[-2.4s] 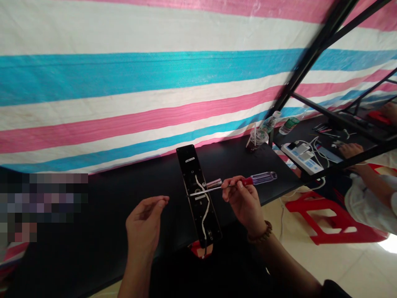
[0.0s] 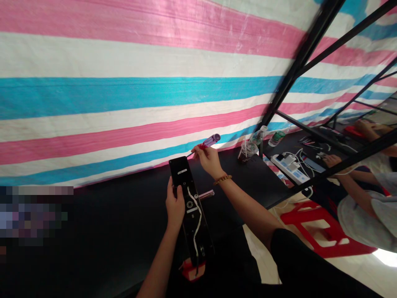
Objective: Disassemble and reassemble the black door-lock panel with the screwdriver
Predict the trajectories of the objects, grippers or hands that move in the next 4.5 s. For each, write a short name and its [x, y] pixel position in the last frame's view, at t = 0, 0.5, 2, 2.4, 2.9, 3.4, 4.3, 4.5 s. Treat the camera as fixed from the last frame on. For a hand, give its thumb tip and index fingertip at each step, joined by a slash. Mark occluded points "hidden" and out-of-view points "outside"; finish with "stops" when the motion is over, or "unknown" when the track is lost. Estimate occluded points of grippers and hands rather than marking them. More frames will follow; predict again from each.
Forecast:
screwdriver with red and clear purple handle: [203, 147] [190, 144] [187, 144] [193, 147] [251, 191] [238, 203] [224, 234] [220, 242]
left hand: [179, 186]/[171, 177] [179, 186]/[172, 177] [179, 186]/[171, 177] [180, 186]/[172, 177] [133, 219]/[132, 214] [154, 209]/[155, 208] [166, 225]/[163, 220] [166, 218]/[164, 213]
right hand: [196, 147]/[192, 153] [184, 149]/[185, 151] [181, 150]/[183, 145] [184, 149]/[185, 152] [243, 189]/[239, 192] [228, 201]/[224, 199] unknown

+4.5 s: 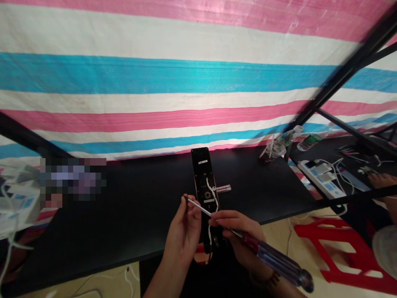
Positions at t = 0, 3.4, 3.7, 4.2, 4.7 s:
black door-lock panel: [207, 197] [207, 197] [210, 202] [210, 204] [209, 207]
screwdriver with red and clear purple handle: [246, 238] [234, 194] [226, 195] [207, 188] [211, 188]
right hand: [224, 231]/[220, 224] [221, 194]/[216, 197] [214, 196]/[210, 196] [203, 193]/[199, 199] [201, 195]/[198, 196]

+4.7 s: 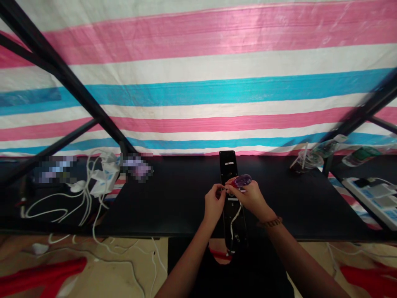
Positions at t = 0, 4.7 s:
screwdriver with red and clear purple handle: [236, 183] [287, 200]
left hand: [225, 190]/[226, 189] [117, 185]/[122, 184]
right hand: [227, 187]/[224, 188] [272, 198]/[269, 198]

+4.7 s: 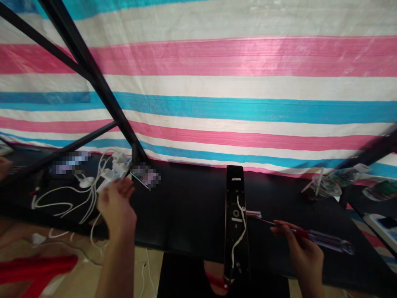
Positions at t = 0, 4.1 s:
left hand: [125, 188]/[129, 187] [161, 173]/[139, 167]

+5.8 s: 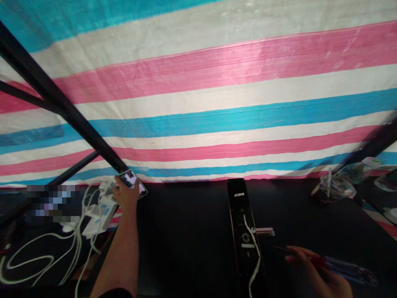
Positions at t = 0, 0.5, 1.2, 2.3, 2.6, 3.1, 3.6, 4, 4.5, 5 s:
screwdriver with red and clear purple handle: [318, 260] [319, 262] [311, 253] [250, 225] [261, 221] [276, 220] stops
left hand: [139, 180]/[114, 179] [140, 196]/[123, 193] [149, 201]/[146, 199] [240, 240]/[235, 227] [240, 243]/[232, 225] [240, 246]/[232, 226] [234, 230]/[232, 219] [231, 194]/[223, 181] [227, 194]/[222, 183] [226, 193]/[224, 185]
right hand: [299, 256]/[293, 255] [298, 256]/[292, 253] [293, 245]/[283, 245] [241, 230]/[237, 235] [245, 224]/[243, 227] [277, 223]/[280, 231] [255, 207]/[251, 201] [243, 195]/[240, 182] [241, 195]/[237, 184] [240, 193]/[236, 185]

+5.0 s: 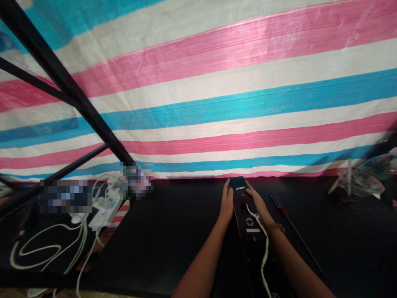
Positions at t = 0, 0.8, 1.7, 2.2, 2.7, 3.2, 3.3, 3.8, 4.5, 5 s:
black door-lock panel: [252, 230] [252, 228] [253, 231] [253, 234] [253, 237] [254, 239] [254, 239] [254, 239] [253, 233] [253, 231]
left hand: [232, 187]/[230, 180] [233, 189]/[233, 183] [237, 195]/[234, 185] [241, 195]/[230, 178] [241, 195]/[232, 178] [157, 192]/[152, 187] [152, 192]/[145, 187] [206, 188]/[207, 186] [235, 197]/[231, 188] [236, 197]/[235, 189]

